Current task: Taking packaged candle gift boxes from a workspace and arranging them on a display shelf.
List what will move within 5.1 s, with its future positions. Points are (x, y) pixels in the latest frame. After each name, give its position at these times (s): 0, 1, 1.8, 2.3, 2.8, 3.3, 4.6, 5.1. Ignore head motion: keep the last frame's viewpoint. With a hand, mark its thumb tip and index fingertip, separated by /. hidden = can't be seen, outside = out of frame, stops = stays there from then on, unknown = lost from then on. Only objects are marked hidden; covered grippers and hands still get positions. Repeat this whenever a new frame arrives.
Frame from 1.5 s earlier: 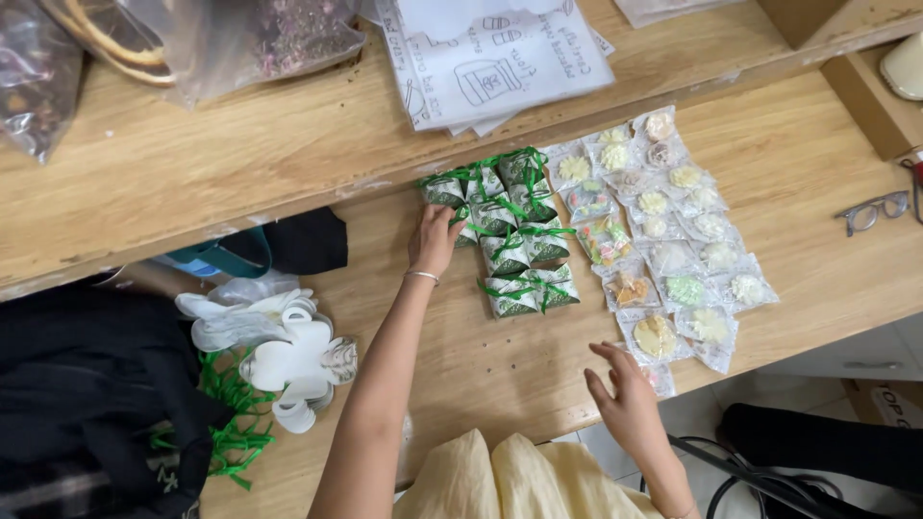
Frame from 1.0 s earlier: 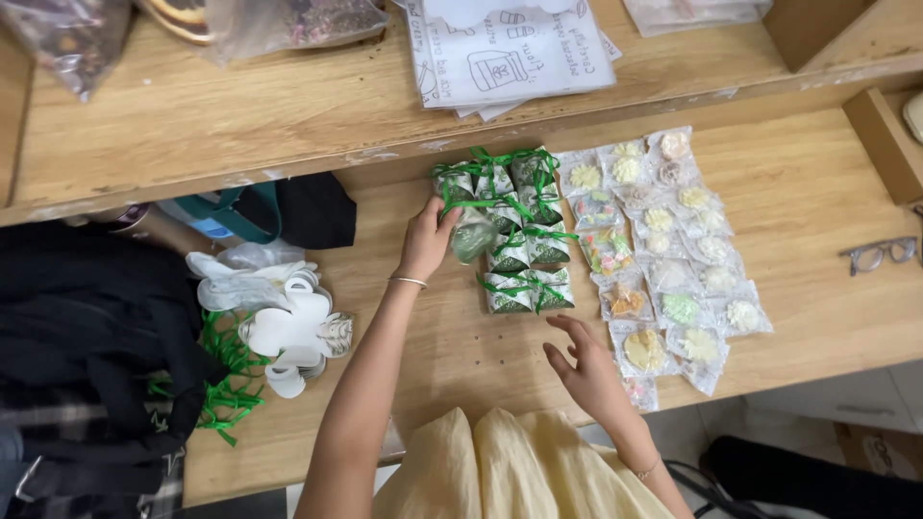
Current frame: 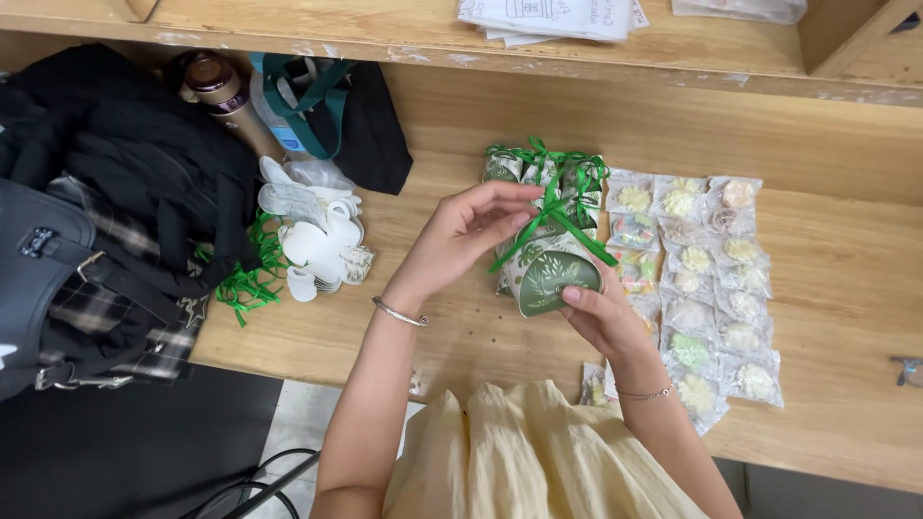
green and white gift box with ribbon: (552, 268) (494, 347) outside outside outside outside hidden hidden
left hand: (520, 215)/(536, 190) (418, 368)/(382, 322) outside outside outside outside unknown
right hand: (569, 291)/(552, 239) (520, 383)/(482, 297) outside outside outside outside unknown

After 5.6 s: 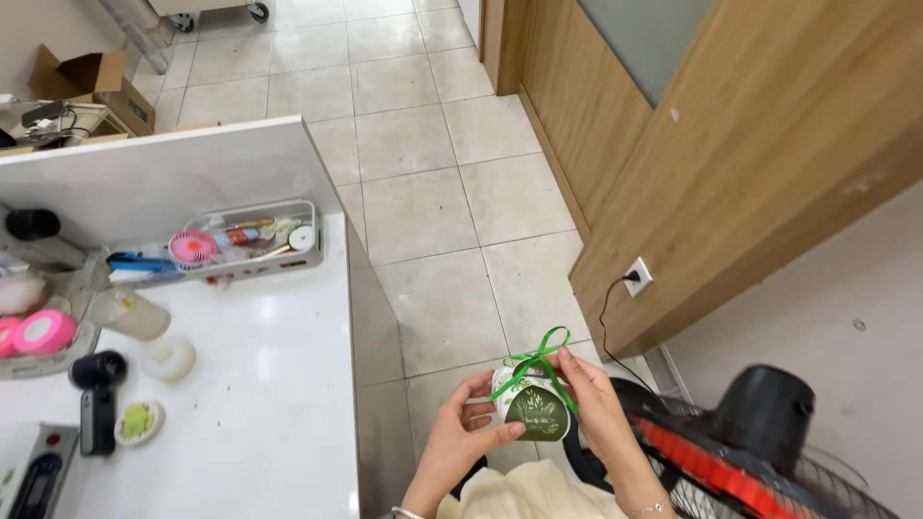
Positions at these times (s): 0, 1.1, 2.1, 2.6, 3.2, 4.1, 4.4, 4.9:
green and white gift box with ribbon: (532, 402) (483, 84) outside outside outside outside outside outside
left hand: (519, 428)/(491, 373) (470, 71)/(457, 65) outside outside outside outside outside outside
right hand: (566, 352)/(539, 364) (494, 59)/(482, 57) outside outside outside outside outside outside

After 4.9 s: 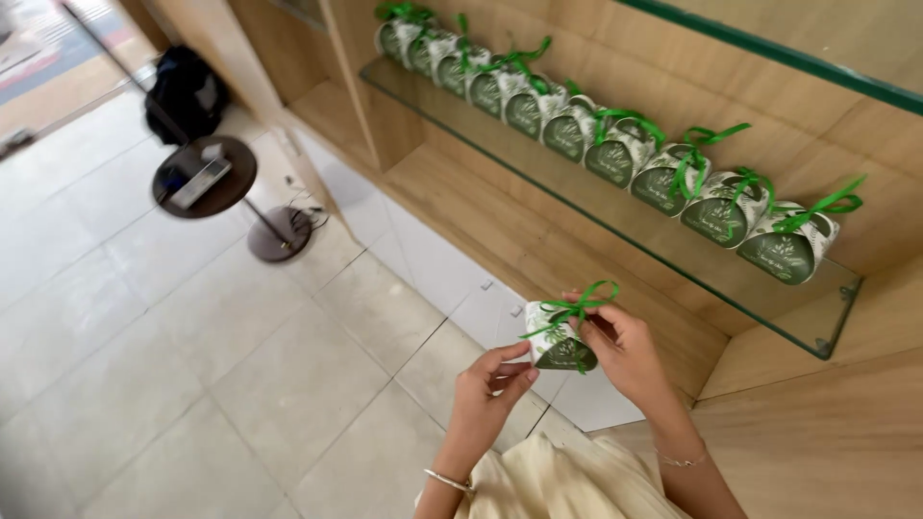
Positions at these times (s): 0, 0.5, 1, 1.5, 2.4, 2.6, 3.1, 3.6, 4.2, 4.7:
green and white gift box with ribbon: (560, 336) (695, 308) (802, 290) (805, 288) (823, 306) (823, 306) (823, 306) (823, 306) hidden hidden
left hand: (532, 373)/(528, 345) (640, 321)/(654, 294) (729, 377)/(786, 341) (755, 364)/(794, 332) (730, 376)/(761, 365) (668, 433)/(691, 426) outside outside outside outside
right hand: (581, 321)/(569, 302) (731, 311)/(733, 273) (855, 307)/(856, 278) (847, 316)/(859, 287) (843, 370)/(906, 344) (753, 456)/(797, 446) outside outside outside outside

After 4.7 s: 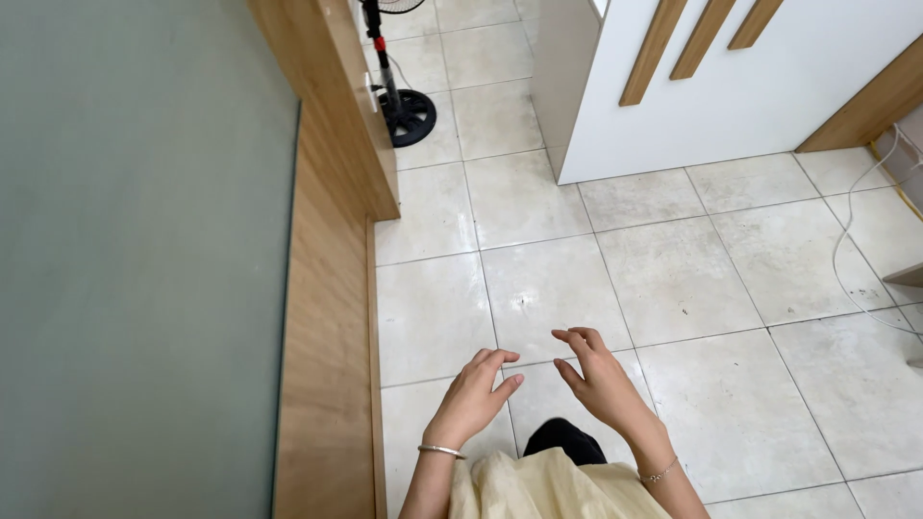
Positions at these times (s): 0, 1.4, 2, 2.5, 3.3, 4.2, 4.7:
left hand: (520, 374)/(513, 358) outside outside outside outside outside outside
right hand: (555, 359)/(554, 333) outside outside outside outside outside outside

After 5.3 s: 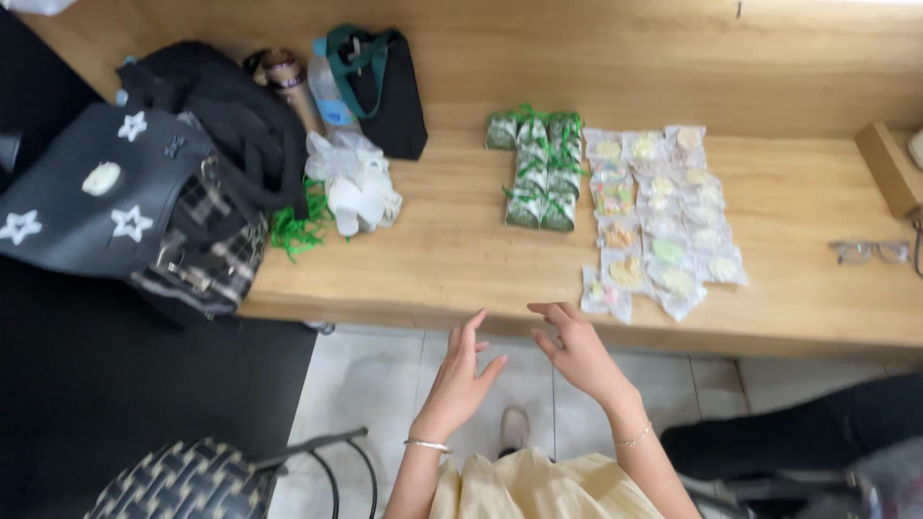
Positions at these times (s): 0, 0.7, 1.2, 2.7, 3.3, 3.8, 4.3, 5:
green and white gift box with ribbon: (502, 131) (502, 131) (502, 131) (535, 157) (558, 174) (492, 212) (378, 351) outside
left hand: (505, 359)/(485, 310) (515, 173)/(510, 152) (505, 120)/(500, 116) (525, 82)/(516, 90) (560, 151)/(516, 129) (531, 213)/(497, 194) (437, 382)/(376, 382) outside
right hand: (535, 336)/(531, 309) (551, 219)/(551, 205) (539, 191)/(540, 179) (551, 123)/(542, 111) (582, 150)/(566, 140) (522, 199)/(500, 186) (409, 344)/(374, 327) outside

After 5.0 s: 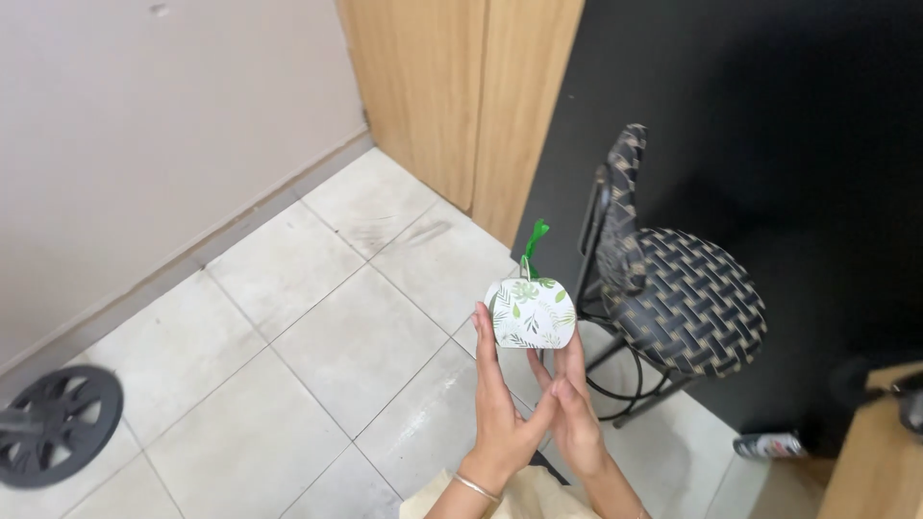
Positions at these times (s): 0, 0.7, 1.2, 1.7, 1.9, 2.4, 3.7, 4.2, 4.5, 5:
green and white gift box with ribbon: (531, 311) (322, 200) (112, 265) outside outside outside outside hidden hidden hidden
left hand: (558, 384)/(482, 315) (358, 226)/(312, 229) (141, 293)/(132, 298) outside outside outside outside unknown
right hand: (566, 378)/(567, 313) (372, 239)/(352, 192) (217, 249)/(185, 232) outside outside outside outside unknown

